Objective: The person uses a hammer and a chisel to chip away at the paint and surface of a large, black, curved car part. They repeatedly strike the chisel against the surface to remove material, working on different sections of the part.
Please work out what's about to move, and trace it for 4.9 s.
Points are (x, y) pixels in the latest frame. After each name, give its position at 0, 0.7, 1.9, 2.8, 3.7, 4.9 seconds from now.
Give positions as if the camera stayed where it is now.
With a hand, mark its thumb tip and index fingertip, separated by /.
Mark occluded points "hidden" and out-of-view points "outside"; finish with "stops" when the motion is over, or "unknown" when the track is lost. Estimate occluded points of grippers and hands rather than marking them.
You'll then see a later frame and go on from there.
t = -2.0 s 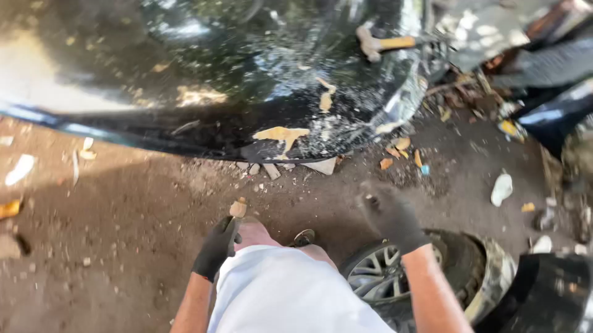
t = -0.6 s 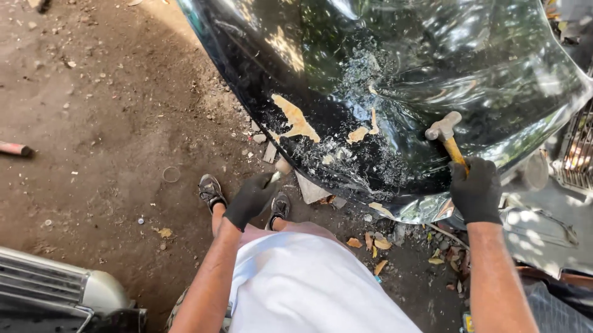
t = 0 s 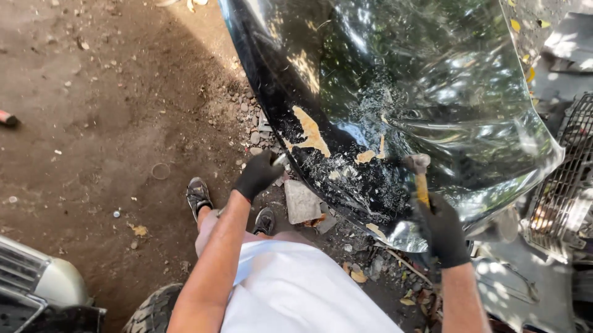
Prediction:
hammer with yellow handle: (421, 182) (327, 141) (305, 132) (306, 118) (322, 129) (304, 131)
metal chisel bar with blunt head: (275, 163) (267, 168) (262, 162) (263, 168) (251, 162) (252, 167)
left hand: (282, 167)/(279, 164) (292, 167)/(289, 157) (282, 165)/(281, 160) (279, 165)/(281, 164) (272, 153)/(265, 159) (265, 146)/(265, 163)
right hand: (417, 203)/(413, 199) (338, 160)/(337, 136) (328, 153)/(315, 125) (328, 133)/(320, 113) (340, 142)/(338, 121) (329, 141)/(315, 121)

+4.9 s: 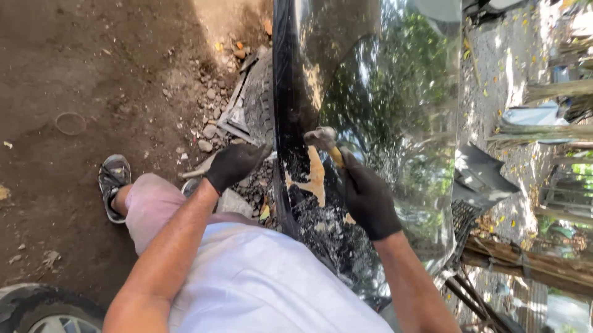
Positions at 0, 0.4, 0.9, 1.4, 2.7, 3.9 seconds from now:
hammer with yellow handle: (335, 154) (343, 163) (332, 160) (337, 153) (338, 171) (328, 168)
metal chisel bar with blunt head: (243, 162) (248, 164) (233, 165) (237, 167) (236, 172) (249, 166)
left hand: (269, 147)/(255, 163) (268, 150)/(251, 172) (267, 153)/(259, 162) (268, 166)/(257, 167) (269, 162)/(246, 176) (273, 154)/(265, 171)
right hand: (344, 172)/(343, 149) (350, 182)/(349, 156) (338, 181)/(341, 155) (344, 172)/(346, 148) (342, 187)/(347, 164) (336, 184)/(335, 166)

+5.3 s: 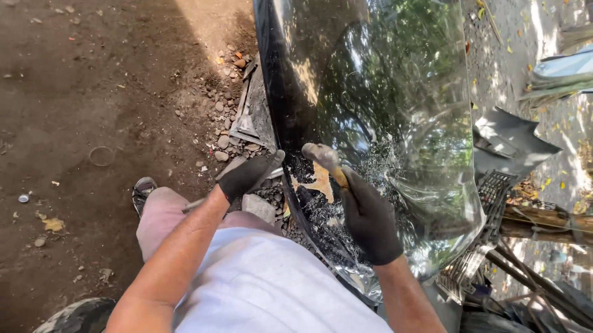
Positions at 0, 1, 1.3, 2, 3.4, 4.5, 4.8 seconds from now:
hammer with yellow handle: (338, 174) (347, 177) (346, 190) (331, 173) (355, 177) (331, 180) (337, 183)
metal chisel bar with blunt head: (250, 182) (264, 187) (263, 188) (263, 187) (256, 173) (256, 181) (260, 184)
left hand: (281, 156)/(279, 177) (282, 164)/(281, 182) (281, 164)/(280, 179) (278, 161)/(280, 181) (280, 166)/(277, 164) (276, 170)/(276, 173) (277, 163)/(271, 179)
right hand: (341, 192)/(347, 170) (350, 194)/(356, 172) (349, 205)/(353, 188) (338, 188)/(337, 168) (360, 192)/(366, 175) (333, 195)/(333, 175) (338, 201)/(343, 179)

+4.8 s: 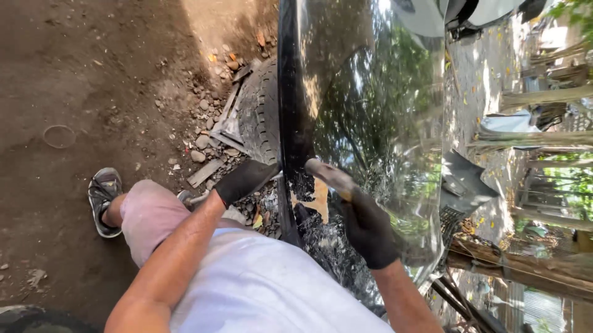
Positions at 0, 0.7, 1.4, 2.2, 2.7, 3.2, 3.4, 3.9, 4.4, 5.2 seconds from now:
hammer with yellow handle: (344, 191) (344, 181) (346, 178) (335, 178) (344, 177) (337, 175) (353, 187) (343, 183) (335, 170) (347, 169)
metal chisel bar with blunt head: (257, 183) (256, 194) (260, 196) (258, 200) (260, 200) (260, 200) (260, 201) (267, 194) stops
left hand: (277, 164)/(267, 180) (274, 186)/(278, 182) (276, 175)/(277, 200) (268, 179)/(270, 204) (269, 189)/(281, 184) (266, 190)/(276, 194) (275, 192)/(280, 201) (278, 193)/(283, 191) (282, 204)/(285, 199) (284, 199)/(282, 200)
right hand: (341, 207)/(351, 187) (350, 198)/(354, 177) (351, 197)/(354, 173) (340, 198)/(345, 177) (350, 195)/(354, 175) (340, 192)/(344, 173) (355, 202)/(363, 184) (350, 202)/(352, 183) (338, 188)/(341, 169) (348, 188)/(355, 167)

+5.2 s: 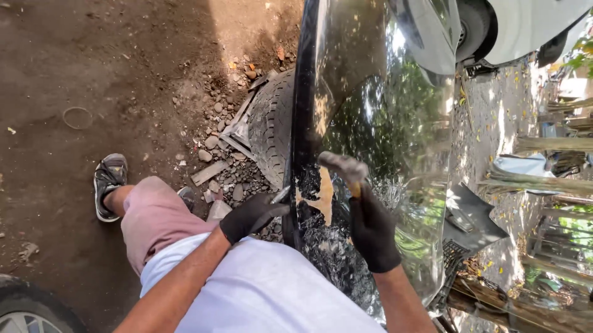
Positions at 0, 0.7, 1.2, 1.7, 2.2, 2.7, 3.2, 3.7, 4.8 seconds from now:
hammer with yellow handle: (354, 185) (357, 176) (355, 181) (341, 184) (337, 184) (329, 169) (325, 167) (322, 173) (356, 181)
metal chisel bar with blunt head: (272, 202) (268, 190) (264, 183) (270, 185) (264, 186) (269, 188) (267, 192) (267, 188) (263, 185)
left hand: (289, 210)/(288, 212) (281, 195)/(274, 199) (286, 174)/(277, 183) (290, 180)/(278, 190) (281, 184)/(288, 178) (284, 175)/(285, 178) (285, 178)/(273, 190) (286, 181)/(279, 186) (280, 190)/(281, 183)
right hand: (353, 204)/(362, 184) (362, 194)/(367, 172) (356, 199)/(365, 178) (344, 202)/(348, 182) (339, 201)/(347, 181) (334, 191)/(337, 168) (334, 187)/(333, 165) (329, 194)/(334, 170) (354, 196)/(362, 179)

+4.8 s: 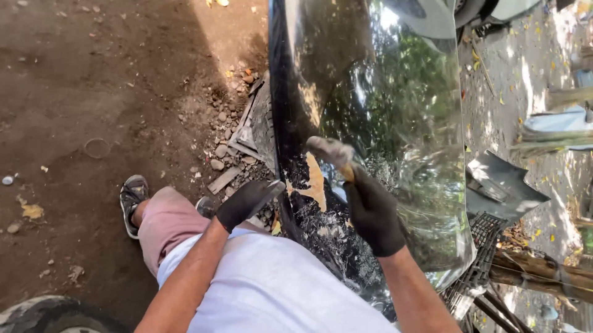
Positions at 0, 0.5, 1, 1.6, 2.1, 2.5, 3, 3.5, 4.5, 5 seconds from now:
hammer with yellow handle: (346, 170) (335, 180) (385, 213) (378, 285) (383, 251) (370, 254) (369, 245) (357, 250) (373, 274) (355, 285)
metal chisel bar with blunt head: (264, 193) (267, 195) (296, 201) (307, 224) (308, 223) (288, 224) (283, 223) (296, 225) (285, 228) (286, 225)
left hand: (280, 194)/(282, 187) (287, 190)/(276, 201) (311, 196)/(305, 209) (330, 227)/(330, 226) (337, 234)/(336, 238) (312, 241)/(303, 242) (307, 239)/(302, 241) (319, 241)/(319, 245) (306, 246)/(300, 248) (302, 242)/(302, 246)
right hand: (347, 186)/(351, 167) (341, 198)/(345, 181) (387, 226)/(390, 216) (377, 301)/(374, 298) (382, 265)/(376, 261) (373, 264)/(363, 263) (370, 255)/(362, 260) (359, 261)/(349, 266) (375, 283)/(361, 277) (355, 290)/(349, 283)

